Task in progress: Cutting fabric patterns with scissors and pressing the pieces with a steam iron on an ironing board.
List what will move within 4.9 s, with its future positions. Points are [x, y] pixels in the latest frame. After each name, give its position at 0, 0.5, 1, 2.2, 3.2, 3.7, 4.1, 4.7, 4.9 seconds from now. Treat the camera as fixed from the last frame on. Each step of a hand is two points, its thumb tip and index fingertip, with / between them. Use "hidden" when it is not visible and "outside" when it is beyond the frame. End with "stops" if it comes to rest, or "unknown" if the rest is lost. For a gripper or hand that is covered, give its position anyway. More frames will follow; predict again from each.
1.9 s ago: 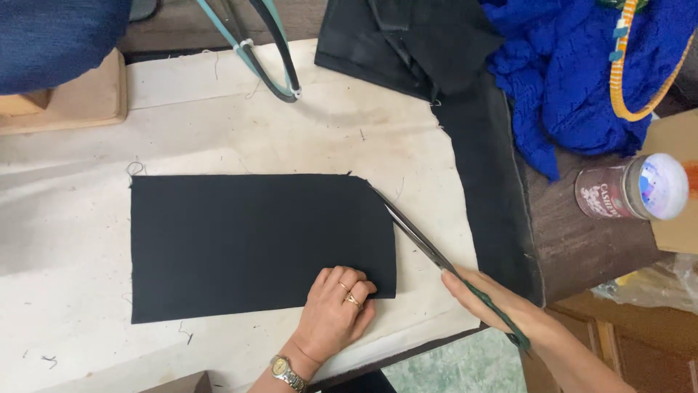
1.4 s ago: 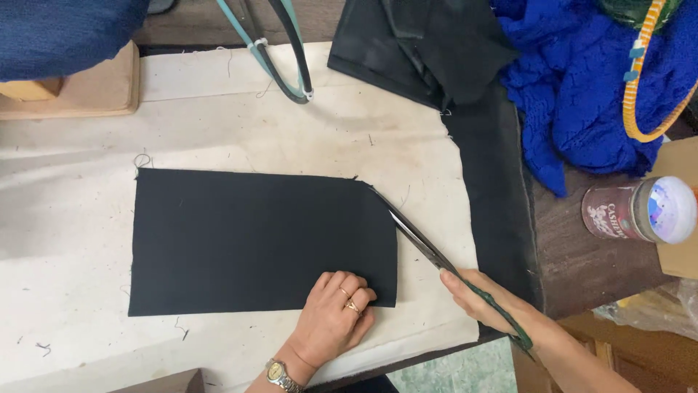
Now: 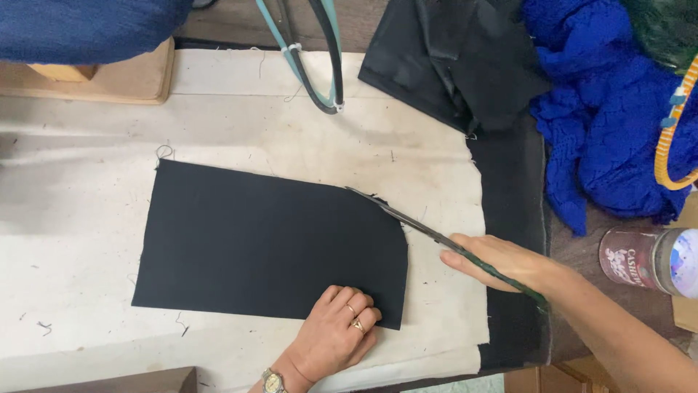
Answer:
green-handled tailor scissors: [445, 241] [449, 243] [449, 239] [481, 225] stops
black fabric panel with rounded corner: [270, 247] [271, 246] [270, 246] [241, 244] [121, 109] [203, 240] [214, 243] [210, 269] [210, 269]
left hand: [377, 322]/[375, 316] [379, 321]/[374, 316] [378, 322]/[374, 315] [315, 275]/[309, 275] outside [58, 274]/[45, 262] [87, 275]/[82, 269] [209, 269]/[206, 217] [180, 243]/[171, 191]
right hand: [444, 259]/[462, 267] [447, 261]/[464, 270] [444, 254]/[475, 266] [307, 295]/[316, 266] [352, 230]/[338, 188] [325, 317]/[291, 296] [304, 331]/[284, 323] [199, 272]/[205, 226] [250, 253]/[256, 211]

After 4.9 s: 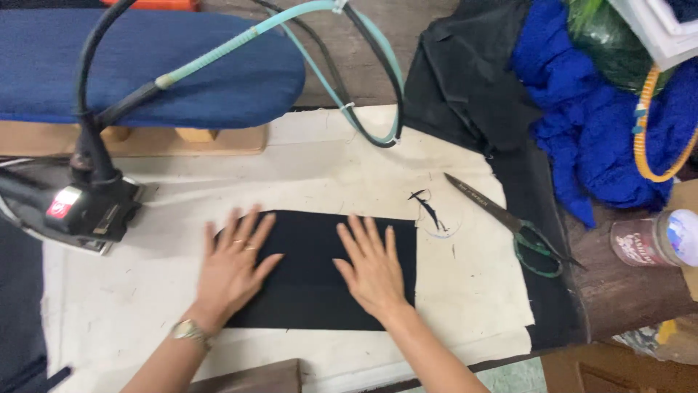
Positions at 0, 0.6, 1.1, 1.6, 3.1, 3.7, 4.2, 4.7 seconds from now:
green-handled tailor scissors: [511, 223] [511, 223] [511, 223] [511, 223] [514, 222] [521, 250] [487, 241] [485, 243]
left hand: [282, 255]/[275, 215] [278, 275]/[270, 232] [336, 302]/[327, 257] [378, 310]/[365, 267] [392, 266]/[376, 239] [390, 252]/[359, 227] stops
right hand: [336, 259]/[340, 225] [428, 266]/[427, 236] [460, 241]/[455, 216] [397, 251]/[392, 221] [536, 252]/[528, 221] [537, 256]/[534, 272] [496, 250]/[502, 259] [496, 255]/[508, 261]

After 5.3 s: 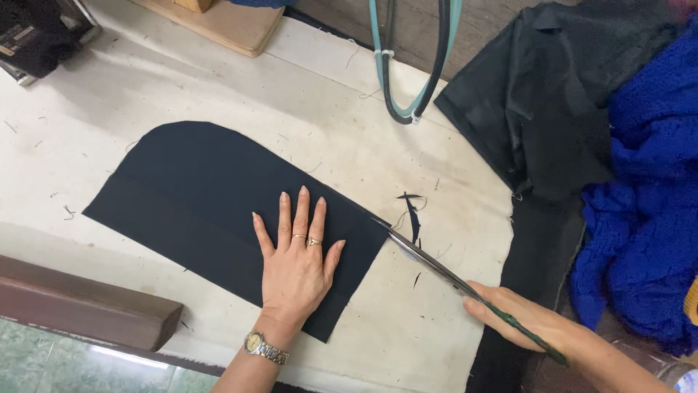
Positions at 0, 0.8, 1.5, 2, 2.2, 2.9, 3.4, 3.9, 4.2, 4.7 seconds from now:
green-handled tailor scissors: [460, 285] [445, 276] [428, 267] [416, 258] [414, 257] [400, 247] [393, 244] [389, 241] [377, 233] [369, 227]
left hand: [344, 240]/[323, 198] [343, 240]/[322, 197] [342, 240]/[316, 197] [342, 238]/[312, 196] stops
right hand: [465, 304]/[467, 315] [442, 291]/[463, 303] [425, 278]/[446, 292] [410, 271]/[428, 285] [408, 270]/[427, 284] [391, 258]/[416, 274] [384, 254]/[412, 270] [379, 250]/[406, 266] [365, 243]/[397, 257] [354, 236]/[390, 251]

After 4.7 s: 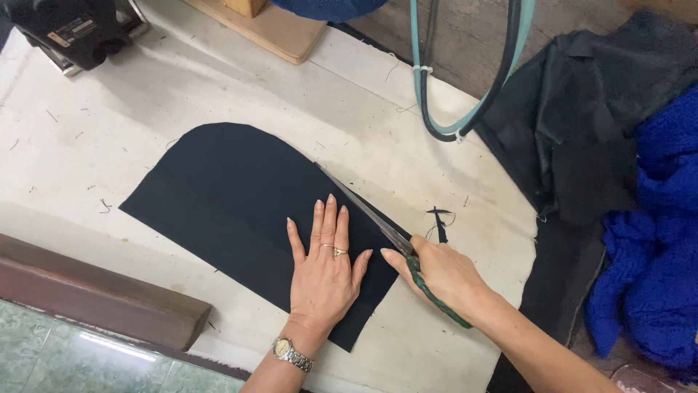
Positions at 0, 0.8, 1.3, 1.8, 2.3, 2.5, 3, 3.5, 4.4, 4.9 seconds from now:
green-handled tailor scissors: [401, 243] [512, 283] [513, 280] [493, 253] [489, 250] [476, 246] stops
thin black fabric trimmings: [441, 227] [441, 227] [434, 268] [434, 270] [441, 273] [403, 285] outside outside outside outside
right hand: [385, 252]/[418, 268] [493, 304]/[521, 295] [489, 300]/[519, 288] [481, 283]/[503, 257] [493, 284]/[510, 254] [505, 284]/[506, 276] [380, 272]/[390, 270] [358, 227]/[373, 225] [204, 162]/[214, 168] [157, 196]/[166, 201]

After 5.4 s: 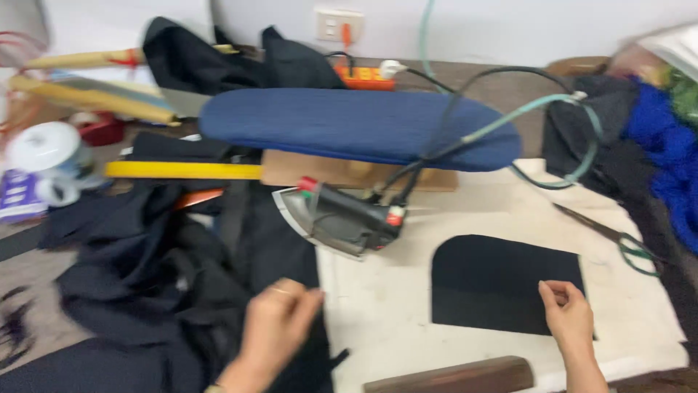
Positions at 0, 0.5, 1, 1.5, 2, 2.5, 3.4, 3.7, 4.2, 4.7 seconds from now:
black fabric panel with rounded corner: [505, 286] [504, 288] [517, 290] [482, 309] outside outside hidden hidden hidden hidden
long charcoal fabric piece: [213, 300] [213, 300] [213, 300] [213, 300] [213, 300] [213, 300] [446, 299] [485, 266] [510, 242] [464, 282]
left hand: [316, 295]/[298, 314] [432, 283]/[416, 267] [452, 280]/[442, 252] [394, 323]/[401, 291] outside outside [396, 284]/[397, 272] [440, 273]/[442, 264] [427, 285]/[437, 276] [388, 336]/[396, 329]
right hand: [542, 286]/[543, 288] [567, 292]/[587, 292] [572, 287]/[570, 289] [551, 291]/[545, 279] [218, 375]/[218, 366] [206, 320]/[209, 297] [506, 264]/[506, 264] [596, 243]/[596, 244] [666, 250]/[661, 246] [589, 305]/[578, 301]

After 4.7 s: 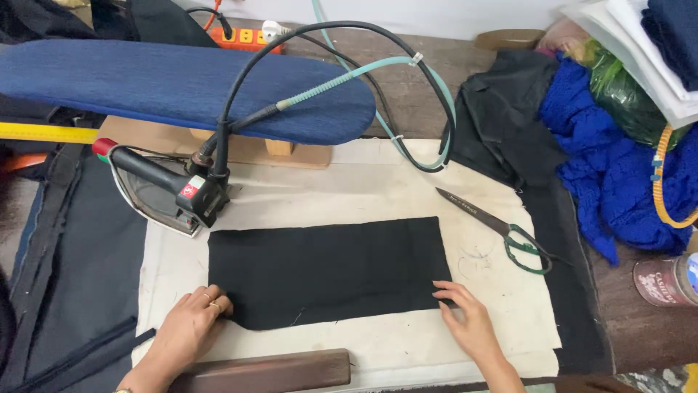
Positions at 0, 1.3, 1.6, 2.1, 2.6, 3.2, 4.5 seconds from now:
long charcoal fabric piece: [327, 271] [303, 273] stops
steam iron with black handle: [161, 188] [171, 190] [169, 201] [371, 260] [466, 313] [393, 280] [461, 280]
left hand: [216, 322]/[225, 316] [150, 384]/[155, 366] [122, 386]/[123, 372] [245, 268]/[251, 262] [431, 229]/[421, 211] [428, 223]/[428, 222] [429, 218]/[428, 215]
right hand: [442, 304]/[433, 299] [134, 181]/[152, 174] [130, 194]/[156, 195] [354, 268]/[382, 265] [447, 334]/[481, 323] [359, 288]/[382, 283] [434, 270]/[464, 274]

